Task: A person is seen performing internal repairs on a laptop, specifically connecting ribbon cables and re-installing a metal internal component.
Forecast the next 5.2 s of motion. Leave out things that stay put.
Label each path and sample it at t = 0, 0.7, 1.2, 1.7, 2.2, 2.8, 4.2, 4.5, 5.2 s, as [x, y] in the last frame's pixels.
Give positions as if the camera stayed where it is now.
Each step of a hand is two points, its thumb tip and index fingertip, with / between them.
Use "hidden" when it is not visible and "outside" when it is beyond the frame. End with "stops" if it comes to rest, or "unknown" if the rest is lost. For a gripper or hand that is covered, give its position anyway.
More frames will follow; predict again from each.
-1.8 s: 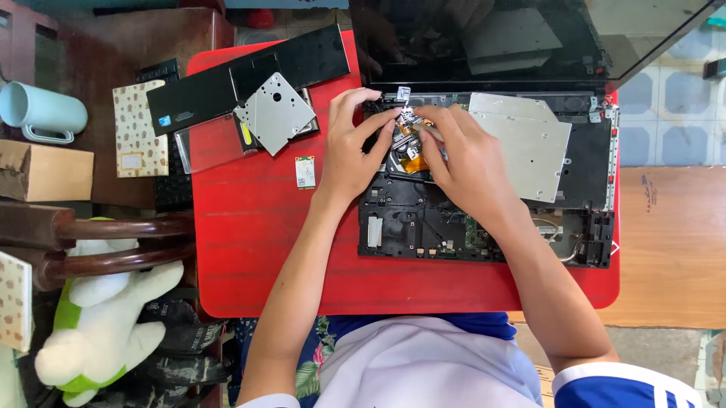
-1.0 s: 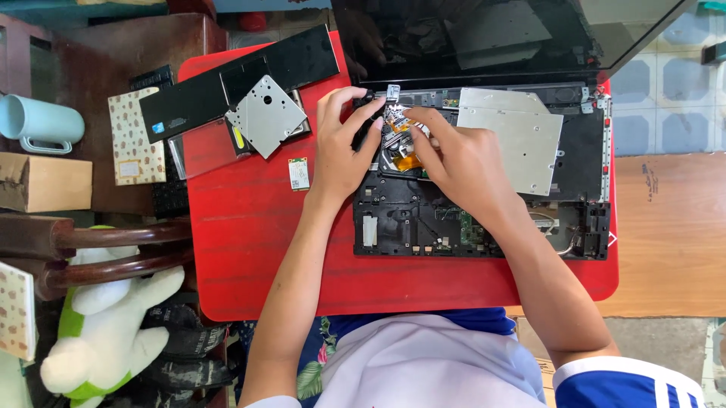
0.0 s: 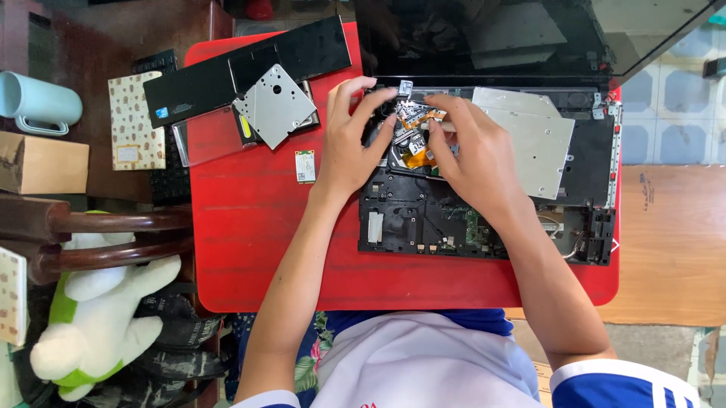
left hand: [392, 114]/[396, 91] [397, 118]/[388, 81] [399, 128]/[390, 80] [405, 140]/[405, 91] [405, 141]/[402, 89] [404, 141]/[410, 106] [406, 128]/[415, 116] stops
right hand: [434, 123]/[425, 99] [438, 131]/[425, 103] [438, 137]/[425, 110] [440, 143]/[426, 115] [438, 145]/[423, 117] [434, 128]/[423, 112] [427, 134]/[418, 126] [427, 139]/[419, 123] [423, 140]/[414, 124]

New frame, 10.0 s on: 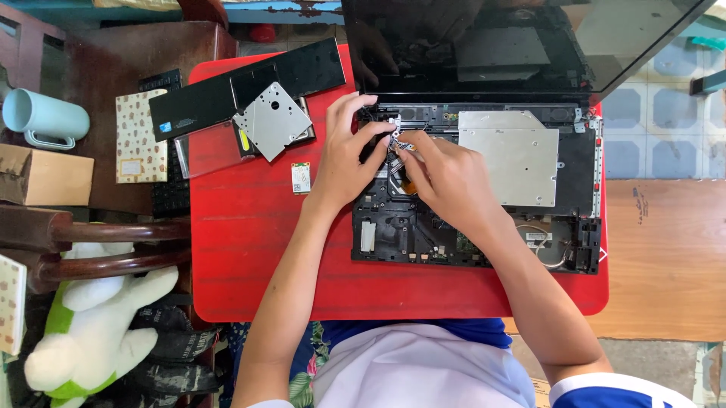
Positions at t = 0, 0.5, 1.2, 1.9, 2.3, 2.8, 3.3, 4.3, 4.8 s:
right hand: [406, 152]/[399, 142] [406, 152]/[402, 143] [405, 152]/[400, 143] [409, 151]/[401, 139] [408, 152]/[402, 139] [407, 151]/[400, 141] [407, 151]/[400, 141] [420, 140]/[414, 129] [420, 141]/[414, 129]

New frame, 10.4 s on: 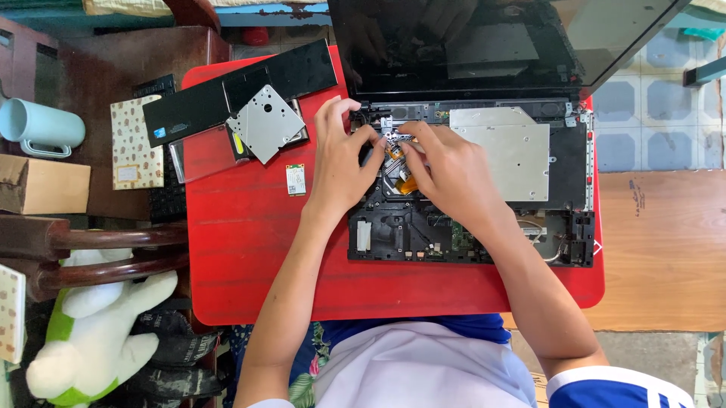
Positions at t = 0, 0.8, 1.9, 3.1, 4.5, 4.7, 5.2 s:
left hand: [382, 139]/[371, 146] [380, 140]/[369, 150] [377, 136]/[370, 142] [379, 139]/[378, 123] [376, 154]/[403, 148] stops
right hand: [405, 145]/[399, 133] [406, 147]/[399, 136] [404, 145]/[397, 137] [421, 140]/[411, 124] [429, 138]/[421, 129] [427, 140]/[419, 129] [427, 145]/[415, 123]

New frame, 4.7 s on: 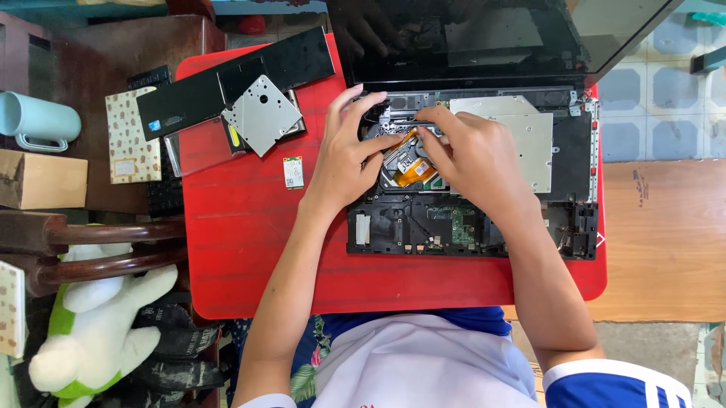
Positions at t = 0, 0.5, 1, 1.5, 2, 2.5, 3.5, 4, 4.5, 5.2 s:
right hand: [426, 131]/[418, 120] [427, 136]/[413, 113] [422, 134]/[409, 117] [420, 132]/[422, 124] [432, 122]/[429, 116] [447, 124]/[439, 102] [436, 130]/[426, 118] [439, 139]/[424, 115] [434, 134]/[436, 123] [434, 143]/[420, 119]

